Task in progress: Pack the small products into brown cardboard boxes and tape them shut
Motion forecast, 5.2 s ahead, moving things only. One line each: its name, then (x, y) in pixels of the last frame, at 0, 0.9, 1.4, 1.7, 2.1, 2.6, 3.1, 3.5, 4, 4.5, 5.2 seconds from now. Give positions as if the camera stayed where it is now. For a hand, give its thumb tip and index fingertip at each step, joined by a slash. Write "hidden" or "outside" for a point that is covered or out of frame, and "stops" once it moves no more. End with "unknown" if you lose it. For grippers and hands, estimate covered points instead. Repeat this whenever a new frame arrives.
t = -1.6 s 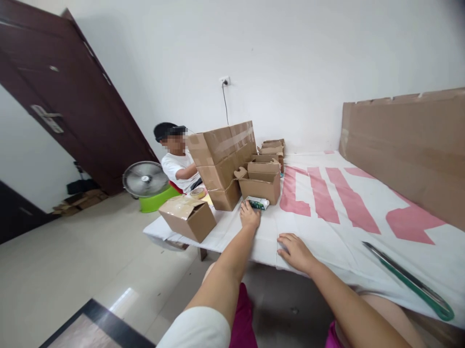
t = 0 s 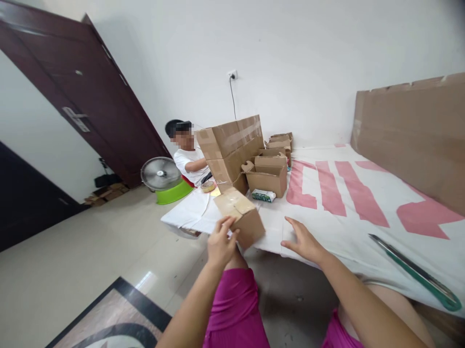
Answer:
small taped cardboard box: (239, 217) (305, 223) (304, 217) (303, 217) (304, 216) (303, 218) (304, 221) (315, 227) (328, 228) (324, 224) (320, 223)
green utility knife: (418, 274) (418, 274) (418, 274) (418, 274) (403, 258) (391, 228) (305, 239) (359, 257) (370, 267) (376, 233) (363, 190)
left hand: (236, 230)/(235, 219) (269, 213)/(270, 212) unknown

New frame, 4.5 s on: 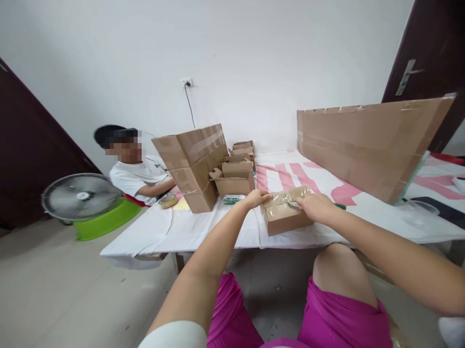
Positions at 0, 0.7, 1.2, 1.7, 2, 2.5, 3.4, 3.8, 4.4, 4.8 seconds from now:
small taped cardboard box: (289, 211) (286, 211) (287, 212) (287, 212) (287, 211) (274, 218) (270, 217) (270, 216) (267, 212) (259, 213)
green utility knife: (320, 205) (310, 179) (315, 175) (310, 179) (322, 191) (314, 222) (330, 226) stops
left hand: (273, 196)/(268, 202) (271, 195)/(265, 201) (271, 195)/(266, 201) (271, 195)/(267, 200) (267, 191)/(265, 198) (240, 204)/(246, 202) (249, 217)/(248, 208) (248, 211)/(250, 210) (247, 205)/(246, 200) (247, 205)/(247, 202)
right hand: (300, 205)/(299, 204) (302, 190)/(300, 192) (303, 184)/(301, 188) (298, 191)/(300, 194) (310, 192)/(309, 193) (300, 204)/(302, 208) (292, 208)/(292, 198) (290, 216)/(295, 203) (289, 213)/(299, 199) (264, 201)/(267, 203)

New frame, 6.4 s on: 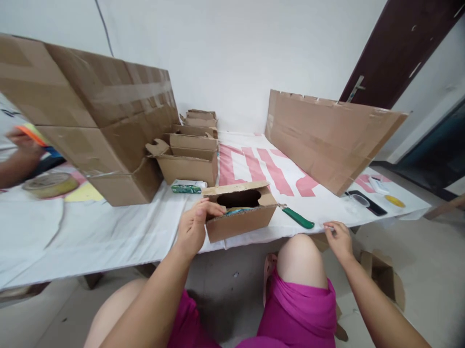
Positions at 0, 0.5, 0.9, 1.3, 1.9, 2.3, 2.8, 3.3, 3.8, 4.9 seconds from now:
small taped cardboard box: (240, 212) (242, 212) (236, 215) (239, 218) (240, 220) (241, 221) (240, 219) (240, 219) (242, 217) (243, 215)
blue snack packet: (237, 211) (242, 213) (237, 215) (239, 219) (238, 222) (238, 223) (238, 222) (236, 222) (240, 220) (243, 216)
left hand: (204, 207)/(220, 218) (229, 234)/(225, 230) (211, 210)/(206, 201) (216, 216)/(215, 195) (212, 217)/(214, 204) (211, 217)/(214, 206) (212, 217)/(215, 206) (211, 216)/(215, 206) (210, 216)/(214, 206) (215, 210)/(216, 202)
right hand: (326, 227)/(323, 226) (284, 188)/(285, 180) (252, 204)/(249, 195) (252, 207)/(253, 198) (250, 210)/(249, 206) (242, 203)/(244, 207) (248, 198)/(248, 202) (251, 198)/(251, 202) (256, 196)/(256, 199) (327, 230)/(323, 229)

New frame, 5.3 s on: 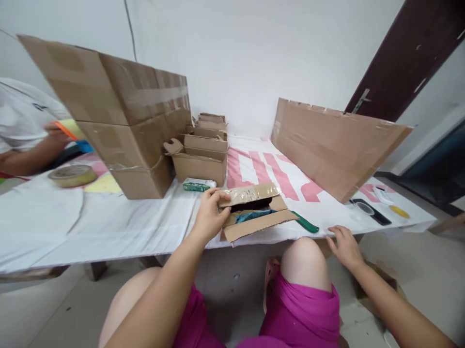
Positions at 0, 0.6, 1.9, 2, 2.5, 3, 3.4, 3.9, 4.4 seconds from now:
small taped cardboard box: (253, 213) (257, 217) (258, 225) (258, 225) (255, 228) (252, 206) (253, 199) (251, 198) (247, 197)
blue snack packet: (253, 215) (254, 219) (256, 226) (256, 225) (253, 228) (248, 205) (249, 201) hidden hidden
left hand: (227, 207)/(229, 200) (225, 211)/(226, 196) (223, 201)/(217, 193) (223, 201)/(214, 195) (221, 200)/(214, 196) (228, 205)/(223, 198) (229, 211)/(239, 205) (228, 212)/(225, 185) (226, 219)/(229, 198)
right hand: (327, 236)/(327, 229) (325, 226)/(323, 225) (285, 193)/(287, 188) (285, 193)/(289, 184) (265, 213)/(261, 193) (257, 199)/(256, 180) (257, 193)/(255, 186) (229, 221)/(223, 191) (254, 229)/(238, 201)

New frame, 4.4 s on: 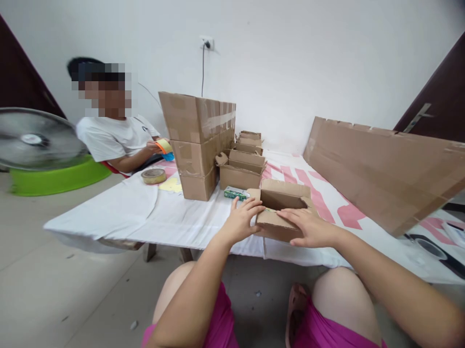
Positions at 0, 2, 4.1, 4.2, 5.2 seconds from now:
small taped cardboard box: (285, 211) (292, 215) (253, 211) (253, 214) (257, 209)
blue snack packet: hidden (284, 217) hidden (325, 240) (292, 240)
left hand: (264, 228)/(267, 209) (265, 219)/(271, 215) (225, 210)/(229, 206) (228, 210)/(229, 205) (234, 201)/(232, 204)
right hand: (291, 244)/(276, 213) (338, 215)/(326, 216) unknown

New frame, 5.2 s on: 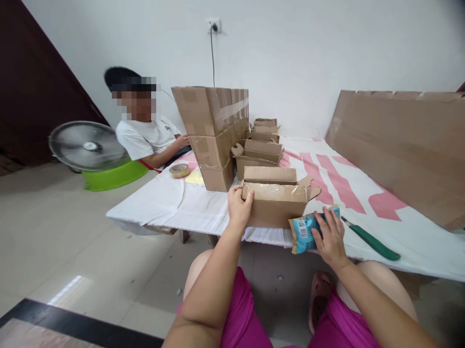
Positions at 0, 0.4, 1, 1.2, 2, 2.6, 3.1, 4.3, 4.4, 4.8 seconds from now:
green utility knife: (371, 240) (371, 240) (374, 242) (373, 241) (309, 217) (299, 212) (298, 211) (295, 214) (302, 210) (362, 209)
left hand: (251, 191)/(249, 194) (254, 193)/(252, 194) (255, 192)/(253, 195) (255, 192)/(254, 195) (258, 192)/(256, 201) (258, 192)/(257, 201) (258, 194)/(257, 202) (259, 193)/(258, 199) stops
right hand: (314, 228)/(314, 212) (322, 228)/(322, 214) (346, 227)/(346, 221) (352, 229)/(352, 221) (299, 214)/(291, 202) (290, 209)/(284, 199) (287, 209)/(282, 198) (288, 208)/(281, 199) (293, 206)/(287, 197) (350, 202)/(349, 192)

